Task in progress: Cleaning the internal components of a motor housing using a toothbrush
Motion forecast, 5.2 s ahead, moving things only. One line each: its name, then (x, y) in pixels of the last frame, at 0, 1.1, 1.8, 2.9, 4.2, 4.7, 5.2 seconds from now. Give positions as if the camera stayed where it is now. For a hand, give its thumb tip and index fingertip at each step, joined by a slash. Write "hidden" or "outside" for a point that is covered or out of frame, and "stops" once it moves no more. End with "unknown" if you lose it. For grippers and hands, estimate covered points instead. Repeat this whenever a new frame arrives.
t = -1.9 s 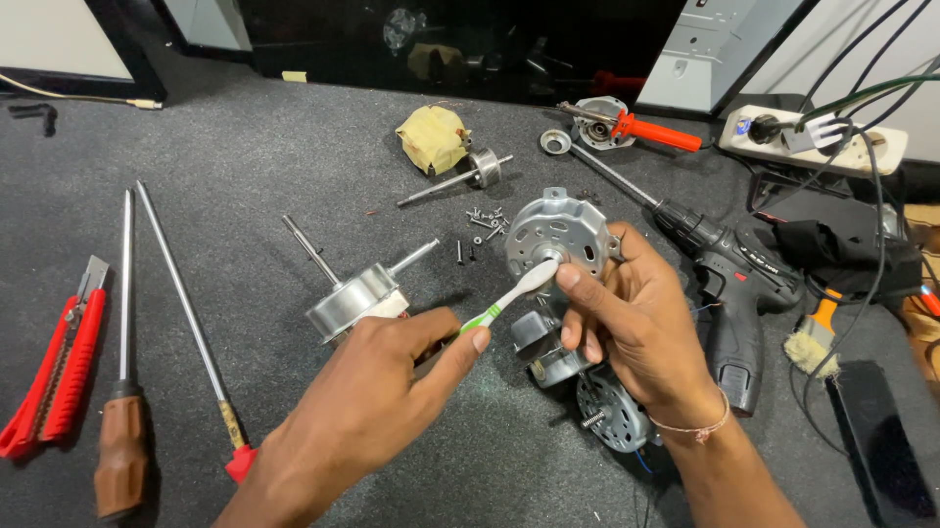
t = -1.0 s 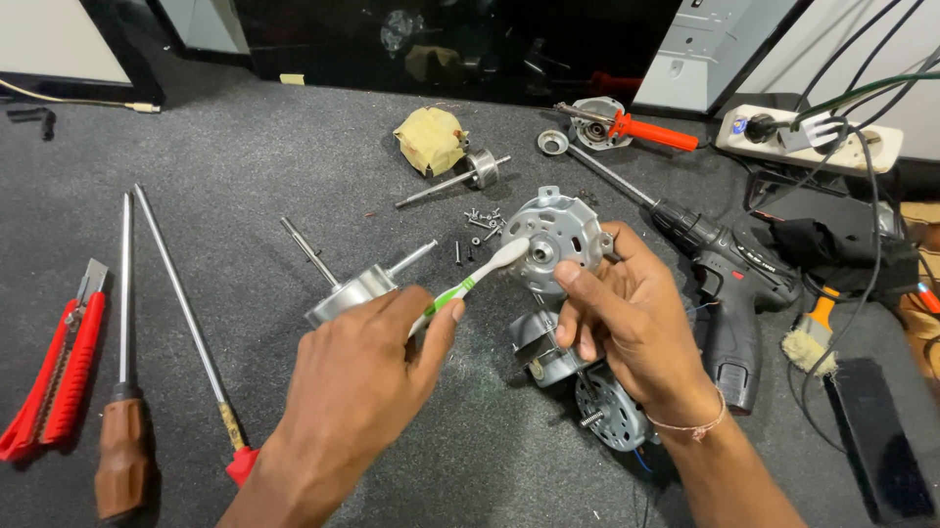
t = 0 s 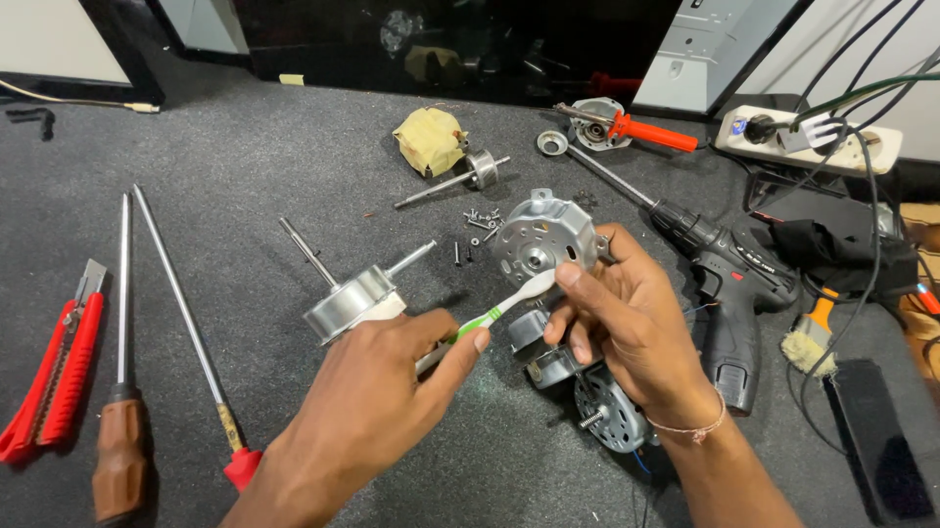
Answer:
green and white toothbrush: (491, 314) (482, 307) (476, 304) (465, 295) (436, 266) (476, 294) (501, 319)
silver motor housing cover: (546, 245) (542, 246) (544, 243) (553, 240) (551, 265) (532, 301) (554, 312)
left hand: (477, 336)/(433, 371) (474, 329)/(435, 355) (469, 327)/(427, 358) (461, 321)/(417, 349) (436, 295)/(402, 333) (484, 330)/(479, 343) (504, 354)/(507, 345)
right hand: (556, 271)/(568, 262) (555, 275)/(560, 264) (556, 273)/(561, 264) (559, 269)/(572, 267) (586, 263)/(573, 270) (562, 316)/(547, 258) (531, 321)/(527, 253)

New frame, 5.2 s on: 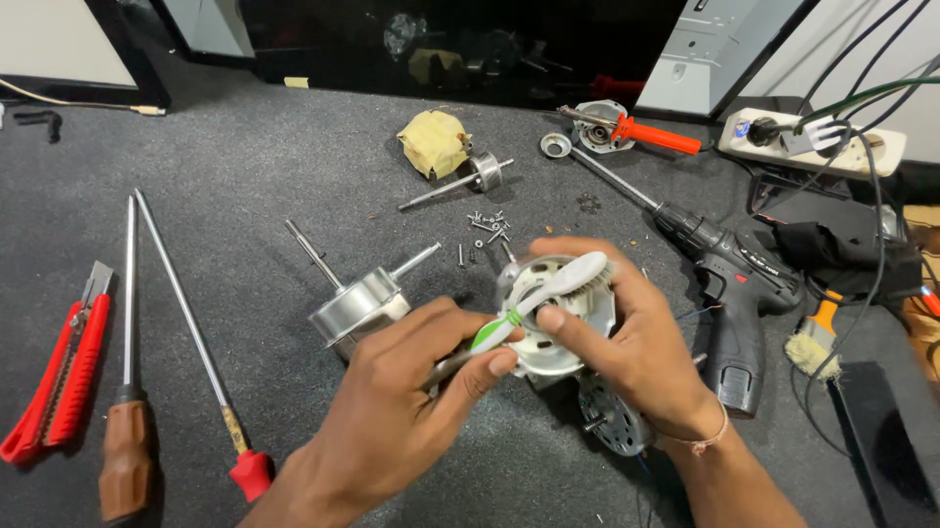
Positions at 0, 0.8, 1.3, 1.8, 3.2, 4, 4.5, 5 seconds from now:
green and white toothbrush: (507, 323) (526, 337) (530, 342) (497, 293) (501, 323) (491, 324) (489, 319) (491, 306)
silver motor housing cover: (558, 315) (579, 309) (580, 319) (577, 261) (556, 275) (573, 279) stops
left hand: (509, 357)/(512, 348) (498, 364)/(522, 316) (508, 366)/(530, 321) (476, 325)/(475, 296) (494, 359)/(499, 338) (482, 351)/(479, 331) (474, 340)/(467, 324) (477, 330)/(470, 303)
right hand: (536, 324)/(532, 256) (659, 335)/(551, 249) (659, 366)/(533, 257) (623, 306)/(574, 206) (572, 315)/(553, 216) (594, 288)/(556, 223) (618, 261)/(548, 236) (613, 263)/(549, 238)

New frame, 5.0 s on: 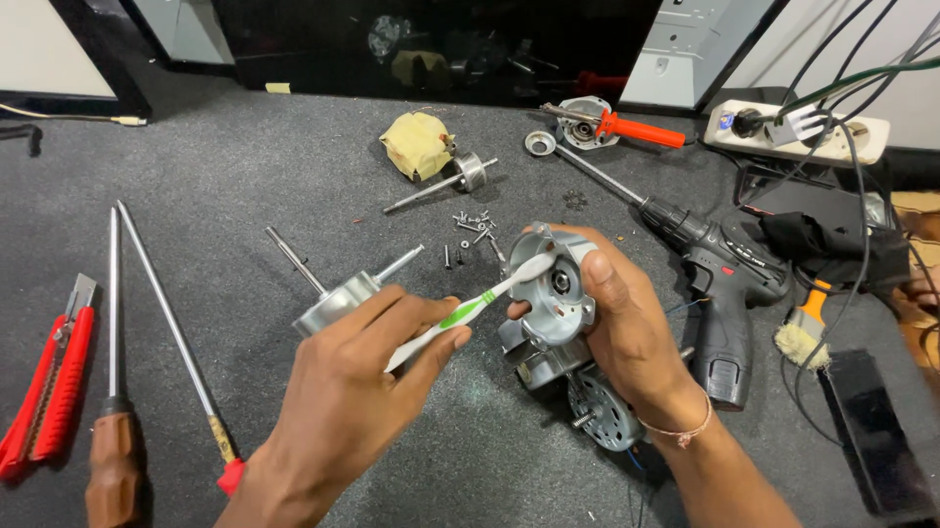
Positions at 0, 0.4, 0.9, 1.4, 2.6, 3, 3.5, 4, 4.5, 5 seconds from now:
green and white toothbrush: (473, 308) (469, 307) (479, 313) (485, 326) (486, 311) (477, 310) stops
silver motor housing cover: (554, 283) (559, 284) (568, 288) (573, 291) (564, 301) stops
left hand: (459, 333)/(452, 306) (462, 337)/(455, 315) (461, 339)/(456, 315) (464, 350)/(462, 332) (471, 340)/(467, 308) (461, 337)/(459, 311) (461, 338)/(455, 318) (457, 340)/(447, 323) stops
right hand: (591, 261)/(531, 237) (606, 253)/(526, 241) (621, 235)/(521, 244) (623, 230)/(516, 257) (608, 240)/(512, 263) stops

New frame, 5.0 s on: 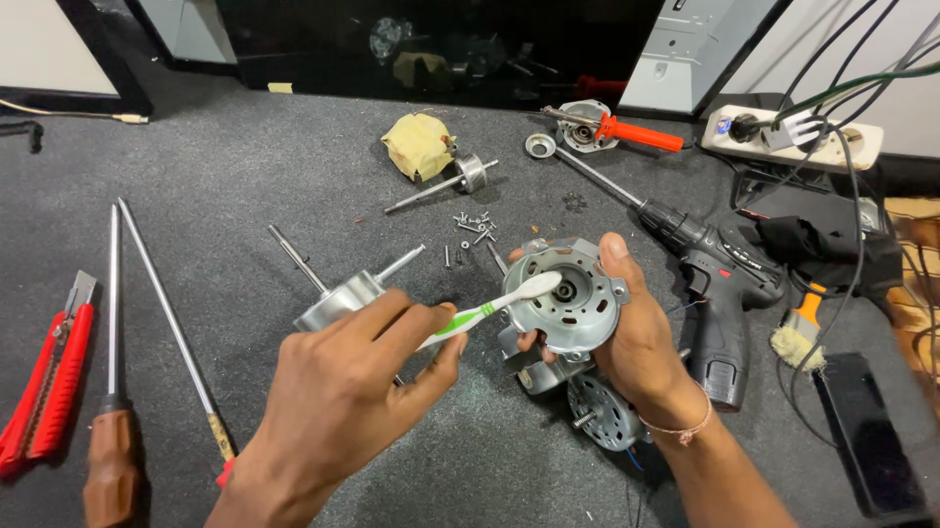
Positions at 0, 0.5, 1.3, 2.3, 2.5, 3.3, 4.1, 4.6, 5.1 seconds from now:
green and white toothbrush: (474, 315) (472, 315) (484, 314) (490, 329) stops
left hand: (455, 335)/(444, 322) (455, 329)/(442, 320) (462, 334)/(453, 318) (471, 349)/(460, 335) (466, 347)/(455, 331) stops

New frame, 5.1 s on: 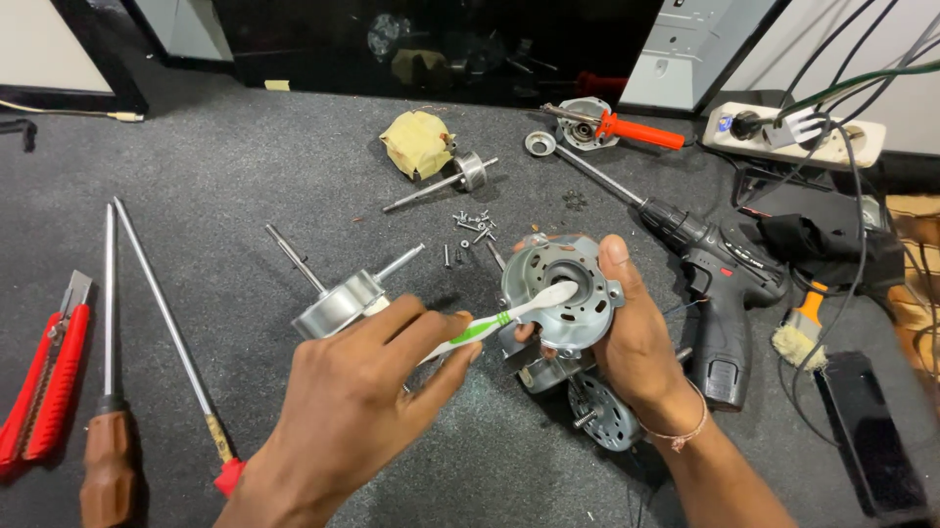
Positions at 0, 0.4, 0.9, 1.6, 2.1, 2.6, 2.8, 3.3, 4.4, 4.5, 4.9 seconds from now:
green and white toothbrush: (491, 323) (485, 321) (473, 304) (473, 306) (501, 341) (488, 322) (489, 321) (468, 319) (436, 294) (442, 285) (492, 316)
left hand: (467, 344)/(456, 329) (466, 343)/(458, 326) (456, 329)/(448, 313) (457, 336)/(447, 320) (478, 358)/(472, 337) (470, 347)/(463, 329) (470, 347)/(462, 328) (455, 348)/(445, 337) (437, 304)/(411, 306) (437, 305)/(413, 303) (470, 334)/(458, 310)
right hand: (613, 240)/(521, 250) (613, 239)/(520, 251) (613, 236)/(516, 255) (658, 235)/(519, 254) (645, 240)/(519, 253) (635, 237)/(517, 251) (633, 243)/(519, 250) (626, 247)/(516, 252) (580, 296)/(506, 253) (570, 311)/(504, 253) (617, 242)/(526, 233)

